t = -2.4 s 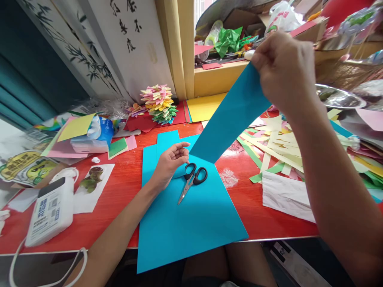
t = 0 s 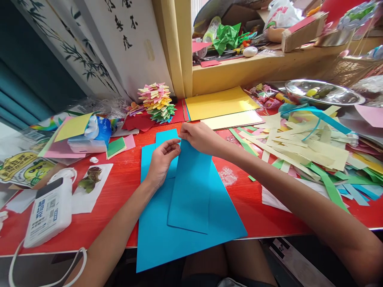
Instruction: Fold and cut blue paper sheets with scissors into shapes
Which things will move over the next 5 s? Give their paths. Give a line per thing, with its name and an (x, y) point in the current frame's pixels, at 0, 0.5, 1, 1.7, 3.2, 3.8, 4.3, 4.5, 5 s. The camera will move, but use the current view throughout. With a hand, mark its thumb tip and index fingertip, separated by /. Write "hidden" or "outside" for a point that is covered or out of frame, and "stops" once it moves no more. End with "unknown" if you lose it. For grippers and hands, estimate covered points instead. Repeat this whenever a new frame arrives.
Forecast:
blue paper strip: (191, 185) (195, 179) (197, 162) (221, 129) (214, 169) (205, 175) (194, 171) (183, 163) (192, 169)
left hand: (182, 148)/(180, 141) (184, 150)/(182, 142) (186, 151)/(185, 144) (189, 154)/(190, 146) (184, 148)/(185, 148) (172, 145)/(173, 149) (160, 143)/(161, 146) (146, 139)/(147, 143) (155, 137)/(155, 142)
right hand: (181, 133)/(183, 139) (182, 129)/(184, 133) (194, 113)/(194, 118) (232, 78)/(229, 83) (184, 138)/(182, 142) (180, 147)/(179, 151) (181, 148)/(181, 152) (186, 147)/(185, 150) (177, 140)/(183, 151)

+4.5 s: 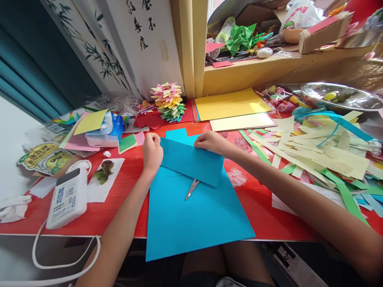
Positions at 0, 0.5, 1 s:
blue paper strip: (191, 162) (201, 167) (195, 163)
left hand: (157, 136)/(158, 140) (167, 135)/(166, 139) (161, 136)/(163, 139)
right hand: (195, 146)/(194, 149) (189, 138)/(193, 150) (195, 149)/(196, 153)

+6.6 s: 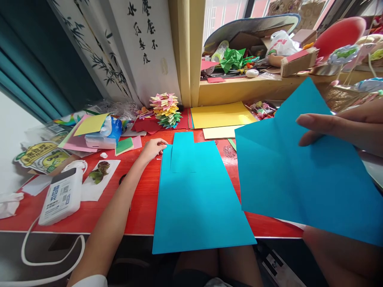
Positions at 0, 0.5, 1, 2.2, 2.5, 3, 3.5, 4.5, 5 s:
creased blue paper sheet: hidden (270, 160) (213, 88) (207, 214) (207, 216) (210, 210) stops
left hand: (167, 146)/(168, 145) (185, 136)/(182, 132) (167, 127)/(170, 127) (205, 167)/(205, 163) (206, 169)/(203, 171) stops

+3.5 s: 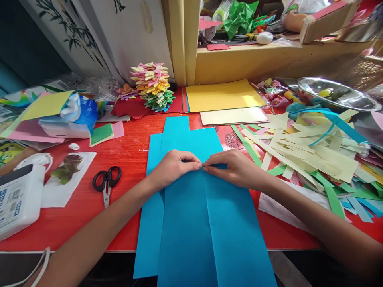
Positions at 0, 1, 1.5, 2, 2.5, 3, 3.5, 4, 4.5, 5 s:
creased blue paper sheet: (208, 219) (210, 219) (210, 220) (211, 219) (213, 204) (210, 197) (214, 195) (214, 194) (210, 189) (209, 183)
left hand: (203, 164)/(203, 168) (203, 166)/(202, 167) (203, 167)/(202, 169) (204, 168)/(204, 172) (195, 156)/(195, 152) (180, 150)/(177, 153) (179, 154)/(175, 156) (178, 154)/(174, 157) (176, 143)/(175, 143) (178, 153)/(176, 136)
right hand: (205, 168)/(201, 173) (208, 165)/(203, 170) (208, 166)/(204, 172) (208, 166)/(205, 175) (205, 160)/(198, 145) (201, 164)/(196, 148) unknown

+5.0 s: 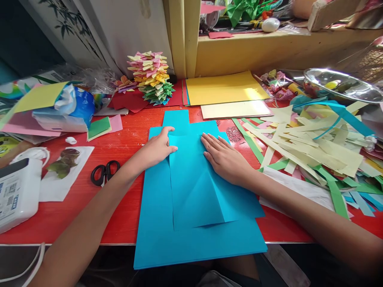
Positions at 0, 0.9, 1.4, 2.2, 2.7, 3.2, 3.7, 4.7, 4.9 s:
creased blue paper sheet: (209, 177) (212, 176) (211, 177) (204, 164) (205, 164) (201, 161) (199, 156) (196, 151) (197, 151)
left hand: (178, 147)/(175, 130) (177, 150)/(176, 133) (176, 150)/(175, 133) (176, 146)/(169, 124) (177, 149)/(170, 124) (173, 143)/(168, 120) (174, 149)/(164, 122) (173, 145)/(162, 120) (175, 152)/(164, 124)

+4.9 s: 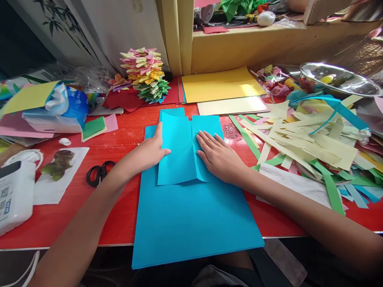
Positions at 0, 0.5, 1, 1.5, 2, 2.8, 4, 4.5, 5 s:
creased blue paper sheet: (194, 149) (193, 148) (195, 145) (201, 144) (208, 144) (224, 132) (209, 148) (216, 164) (216, 164)
torn blue paper half: hidden hidden hidden (172, 144) (147, 99) (172, 128) (172, 128) (216, 100) (209, 149)
left hand: (171, 150)/(160, 123) (169, 149)/(160, 124) (170, 152)/(161, 123) (165, 154)/(159, 124) (148, 118)/(148, 96) (188, 145)/(191, 142) (174, 144)/(177, 129) (193, 140)/(197, 123) (196, 155)/(193, 138)

